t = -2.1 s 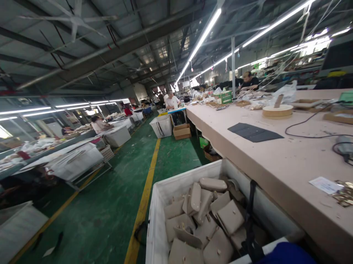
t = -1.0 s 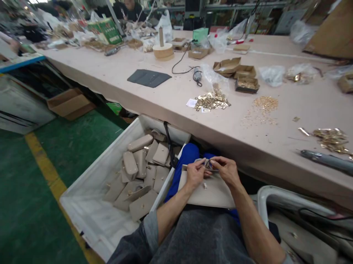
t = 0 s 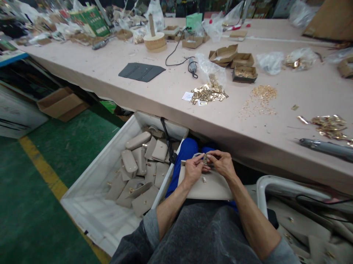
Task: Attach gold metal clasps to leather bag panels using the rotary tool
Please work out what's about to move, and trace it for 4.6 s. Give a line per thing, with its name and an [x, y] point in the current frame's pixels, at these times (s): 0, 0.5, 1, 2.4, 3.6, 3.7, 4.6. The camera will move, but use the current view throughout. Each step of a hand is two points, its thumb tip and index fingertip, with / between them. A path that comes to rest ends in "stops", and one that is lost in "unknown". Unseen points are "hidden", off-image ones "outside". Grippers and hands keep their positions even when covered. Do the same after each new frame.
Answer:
beige leather handbag: [207, 184] [207, 183] [208, 183] [207, 184] [211, 180] [211, 180] [215, 182]
gray corded rotary tool: [328, 149] [328, 149] [328, 149] [328, 149] [328, 149] [328, 149] [352, 146]
left hand: [206, 163]/[205, 153] [206, 163]/[205, 153] [206, 161]/[204, 153] [207, 161]/[204, 154] [209, 160]/[205, 158] [209, 160]/[205, 158] [212, 161]/[209, 161]
right hand: [207, 155]/[207, 156] [207, 155]/[207, 156] [207, 155]/[207, 155] [207, 157]/[207, 157] [283, 168]/[278, 169] [311, 176]/[305, 177] outside

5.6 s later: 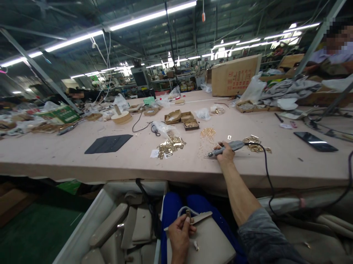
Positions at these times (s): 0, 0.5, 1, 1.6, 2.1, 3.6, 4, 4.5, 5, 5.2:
beige leather handbag: [203, 242] [202, 241] [203, 243] [203, 244] [202, 245] [201, 248] [199, 248] [198, 249] [198, 252] [198, 252]
gray corded rotary tool: [227, 149] [226, 149] [226, 149] [226, 150] [227, 149] [215, 190] [209, 191] [205, 193] [198, 198] [197, 197]

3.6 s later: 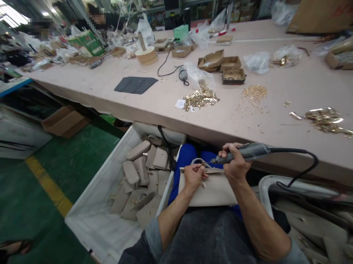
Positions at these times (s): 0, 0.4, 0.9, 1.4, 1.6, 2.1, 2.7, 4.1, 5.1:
gray corded rotary tool: [243, 154] [234, 153] [228, 154] [217, 156] [217, 156] [217, 157] [299, 118] [284, 117] [288, 118]
right hand: [230, 146]/[232, 149] [221, 146]/[222, 148] [214, 147]/[212, 151] [202, 152]/[205, 157] [201, 153]/[206, 157] [204, 152]/[207, 157] [295, 105]/[296, 110] [291, 104]/[289, 113] [297, 103]/[293, 113]

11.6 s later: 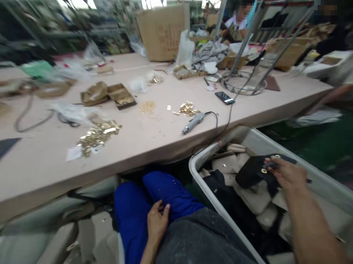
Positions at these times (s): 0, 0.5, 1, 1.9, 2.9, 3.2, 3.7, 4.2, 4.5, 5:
black leather handbag: [261, 173] [179, 201] [133, 243] [145, 222] [146, 222] [148, 218] [150, 216] [151, 221] [147, 219] [145, 215]
left hand: [165, 204]/[161, 200] [174, 214]/[158, 195] [127, 247]/[128, 244] [110, 214]/[121, 216] [121, 205]/[123, 203] [124, 198]/[124, 196] [139, 206]/[136, 207] [140, 213]/[137, 216] [135, 215]/[132, 217] [134, 216]/[133, 218]
right hand: [265, 156]/[268, 157] [186, 190]/[184, 187] [141, 233]/[133, 214] [151, 194]/[143, 201] [153, 193]/[143, 198] [153, 192]/[144, 197] [151, 190]/[147, 193] [152, 191]/[147, 190] [151, 192]/[147, 192] [134, 157]/[132, 157]

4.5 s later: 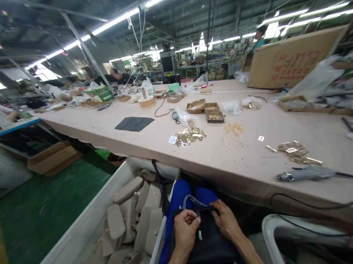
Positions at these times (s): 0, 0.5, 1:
right hand: [214, 212]/[209, 208] [227, 172]/[223, 170] [259, 149]/[258, 146]

